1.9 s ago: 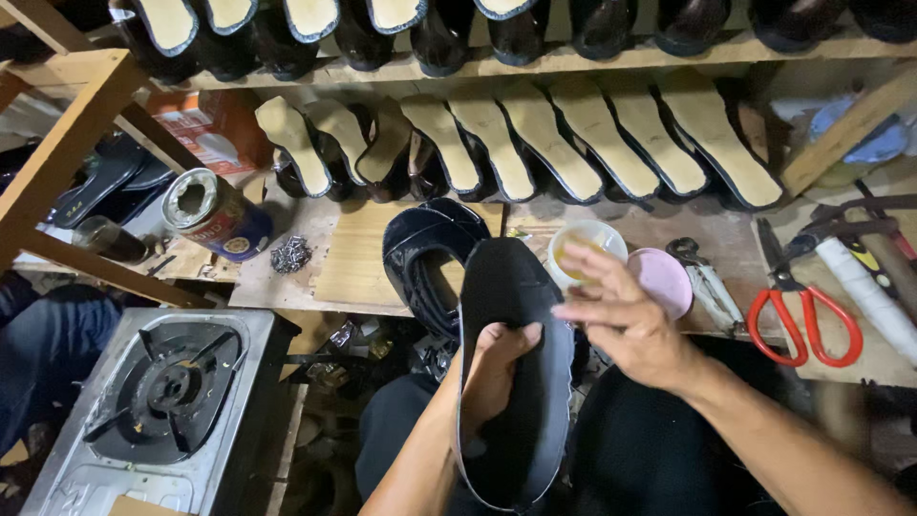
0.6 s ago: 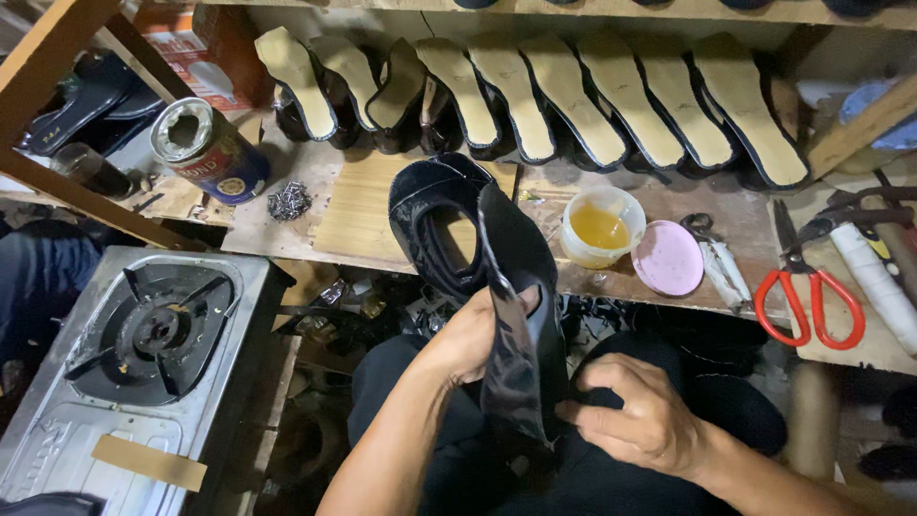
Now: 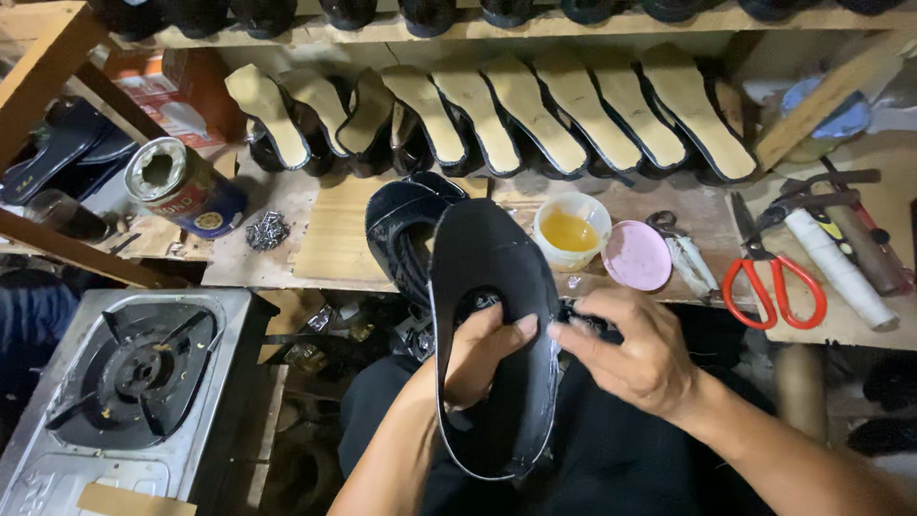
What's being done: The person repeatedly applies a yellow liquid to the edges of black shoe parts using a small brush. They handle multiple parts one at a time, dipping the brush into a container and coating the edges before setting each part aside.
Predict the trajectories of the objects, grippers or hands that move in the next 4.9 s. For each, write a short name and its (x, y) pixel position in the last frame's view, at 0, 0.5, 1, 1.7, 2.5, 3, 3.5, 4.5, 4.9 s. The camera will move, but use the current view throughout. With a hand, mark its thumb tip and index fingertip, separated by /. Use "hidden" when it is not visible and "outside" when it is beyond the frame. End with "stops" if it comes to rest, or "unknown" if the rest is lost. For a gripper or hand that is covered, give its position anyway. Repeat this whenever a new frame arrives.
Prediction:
black leather shoe upper: (494, 337) (479, 313) (720, 320) (758, 415) (720, 386) (708, 376) hidden hidden hidden
black leather shoe upper: (405, 232) (405, 232) (405, 232) (405, 232) (405, 232) (414, 239) (410, 270) (438, 358) (508, 338)
left hand: (528, 325)/(527, 340) (508, 280)/(521, 281) (466, 276)/(465, 261) (443, 276)/(436, 264) (443, 286)/(440, 264) (431, 334)/(427, 296) (369, 349)/(379, 357) (455, 354)/(453, 322) (511, 295)/(527, 295)
right hand: (569, 339)/(557, 330) (559, 441)/(586, 335) (821, 413)/(885, 350) (823, 414)/(863, 419) (766, 365)/(797, 383) (680, 410)/(699, 396) (660, 371)/(665, 342) (570, 284)/(586, 284) (579, 315)/(550, 287)

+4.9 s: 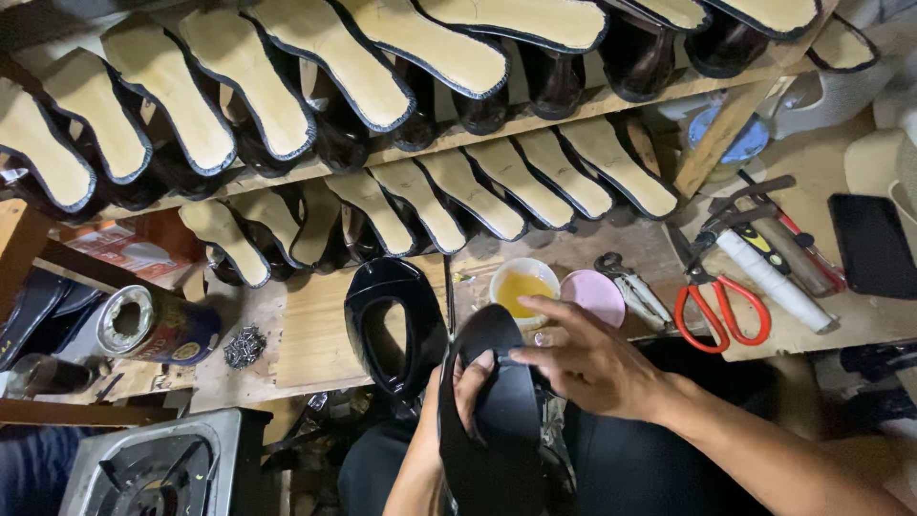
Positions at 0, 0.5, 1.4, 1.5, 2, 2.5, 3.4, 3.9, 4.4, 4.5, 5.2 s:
black leather shoe upper: (490, 409) (499, 421) (462, 439) (474, 436) (469, 426) (460, 418) (416, 426) (414, 427) (410, 446) (415, 448) (442, 408)
left hand: (485, 364)/(500, 359) (473, 358)/(472, 339) (457, 356)/(470, 354) (468, 356)/(483, 355) (472, 362)/(494, 350) (486, 387)/(502, 397) (475, 394)/(484, 420) (476, 399)/(491, 396) (461, 377)/(479, 397) (459, 377)/(477, 397) (466, 379)/(466, 402)
right hand: (549, 375)/(516, 356) (553, 384)/(529, 378) (528, 383)/(511, 367) (530, 383)/(498, 367) (532, 401)/(517, 352) (531, 385)/(500, 371) (531, 339)/(531, 307) (534, 394)/(504, 378) (533, 407)/(506, 403) (533, 421)/(504, 420) (516, 342)/(523, 298)

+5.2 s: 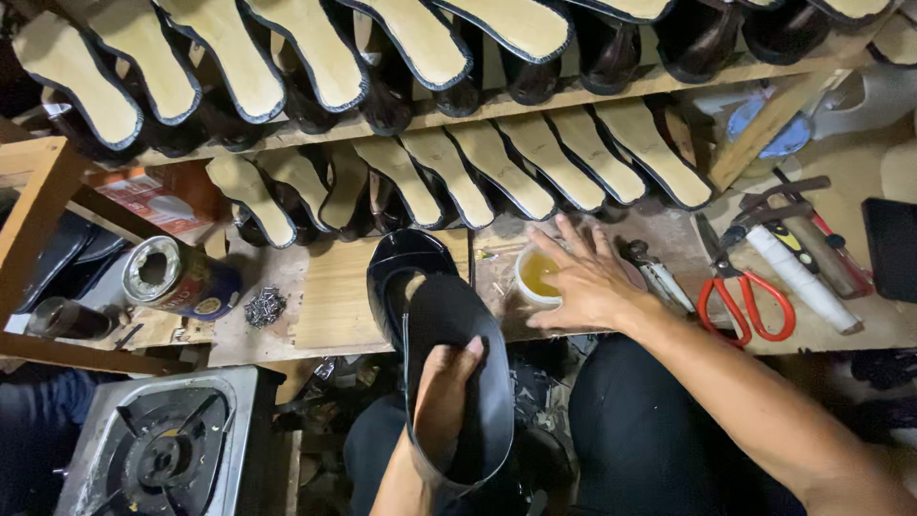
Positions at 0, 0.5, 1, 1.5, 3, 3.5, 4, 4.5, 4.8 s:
black leather shoe upper: (458, 380) (468, 387) (479, 392) (487, 374) (459, 356) (596, 386) (773, 492) (766, 495) (750, 475)
left hand: (484, 353)/(483, 376) (497, 361)/(498, 380) (503, 356)/(513, 363) (516, 358)/(528, 359) (503, 344)/(513, 330) (457, 369)/(465, 353) (427, 299)/(417, 291) (419, 312)/(410, 298) (412, 314)/(402, 303)
right hand: (534, 322)/(543, 280) (545, 389)/(520, 362) (560, 388)/(538, 381) (569, 372)/(549, 351) (574, 442)/(585, 371) (720, 452)/(757, 388) (853, 500)/(908, 493) (831, 455)/(844, 472) (821, 446)/(833, 484)

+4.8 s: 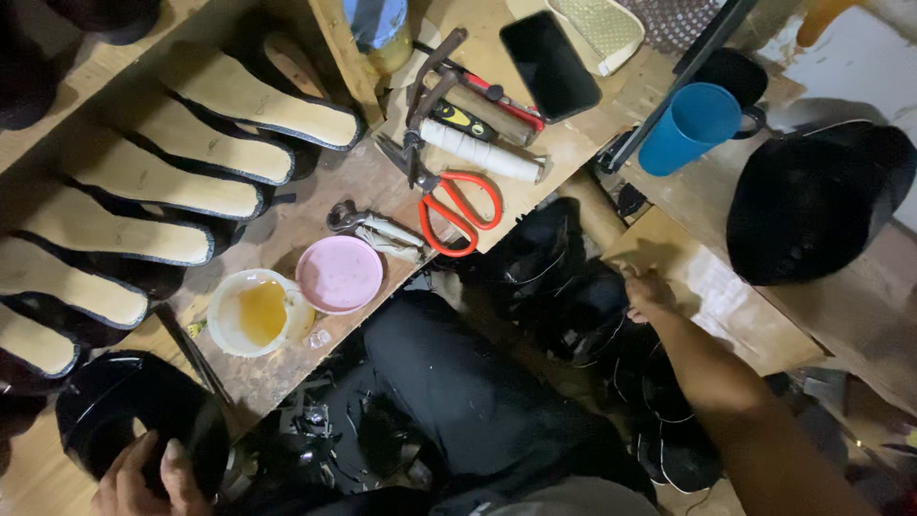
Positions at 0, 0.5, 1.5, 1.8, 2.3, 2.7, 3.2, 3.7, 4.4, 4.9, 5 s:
black leather shoe upper: (140, 423) (140, 423) (178, 412) (178, 410) (161, 424) (172, 411) (88, 459) (202, 508) (264, 493) (302, 473) (316, 470)
left hand: (174, 441)/(158, 436) (168, 477)/(133, 467) (245, 481)/(225, 472) (255, 481)/(227, 472) (197, 495)/(180, 493) (242, 473)/(218, 474) outside outside (253, 441)/(263, 430) (248, 438)/(253, 407) (260, 433)/(266, 405)
right hand: (611, 253)/(636, 272) (585, 294)/(601, 269) (454, 332)/(437, 302) (416, 366)/(393, 340) (364, 372)/(334, 344) (307, 348)/(281, 323) (318, 340)/(291, 314) (298, 336)/(278, 286) (300, 375)/(299, 354) (299, 390)/(243, 427) (290, 394)/(231, 427)

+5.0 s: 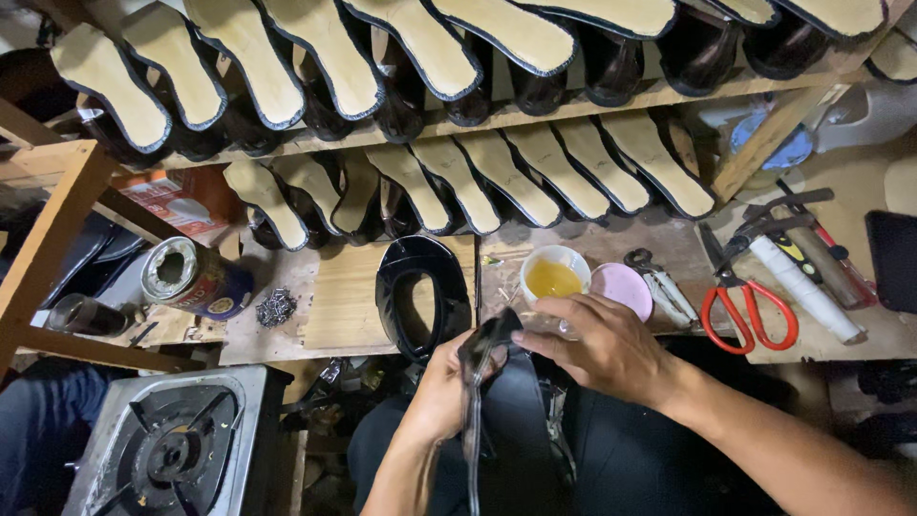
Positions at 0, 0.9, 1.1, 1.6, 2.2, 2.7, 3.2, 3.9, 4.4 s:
black leather shoe upper: (504, 413) (501, 411) (504, 414) (477, 414) (489, 415) (494, 390) (471, 394) (468, 391) (447, 383)
left hand: (503, 355)/(514, 341) (477, 340)/(465, 309) (490, 341)/(492, 318) (482, 369)/(490, 354) (494, 354)/(517, 340) (487, 328)/(496, 318) (493, 371)/(494, 382) (500, 362)/(500, 388) (466, 343)/(483, 325)
right hand: (543, 347)/(518, 337) (546, 388)/(523, 346) (531, 369)/(515, 309) (541, 320)/(556, 290) (558, 379)/(533, 379) (550, 385)/(534, 344) (540, 331)/(548, 289) (566, 385)/(547, 385) (568, 387)/(544, 382)

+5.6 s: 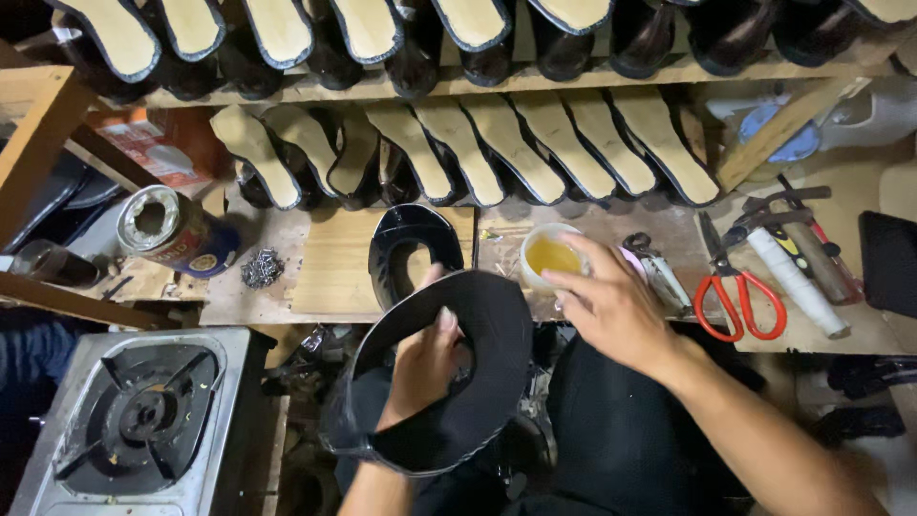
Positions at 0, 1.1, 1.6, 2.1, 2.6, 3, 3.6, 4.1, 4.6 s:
black leather shoe upper: (433, 373) (471, 378) (495, 351) (483, 337) (502, 336) (494, 355) (502, 310) (765, 380) (760, 499)
left hand: (459, 326)/(466, 349) (504, 364)/(498, 369) (505, 327)/(505, 328) (499, 336)/(514, 320) (499, 335)/(514, 313) (516, 351)/(529, 336) (532, 339)/(533, 308) (435, 303)/(420, 263) (448, 280)/(427, 237)
right hand: (565, 302)/(549, 276) (558, 361)/(538, 359) (544, 371)/(538, 328) (558, 363)/(534, 350) (555, 411)/(546, 405) (580, 346)/(566, 330) (604, 402)/(650, 325) (863, 455)/outside outside

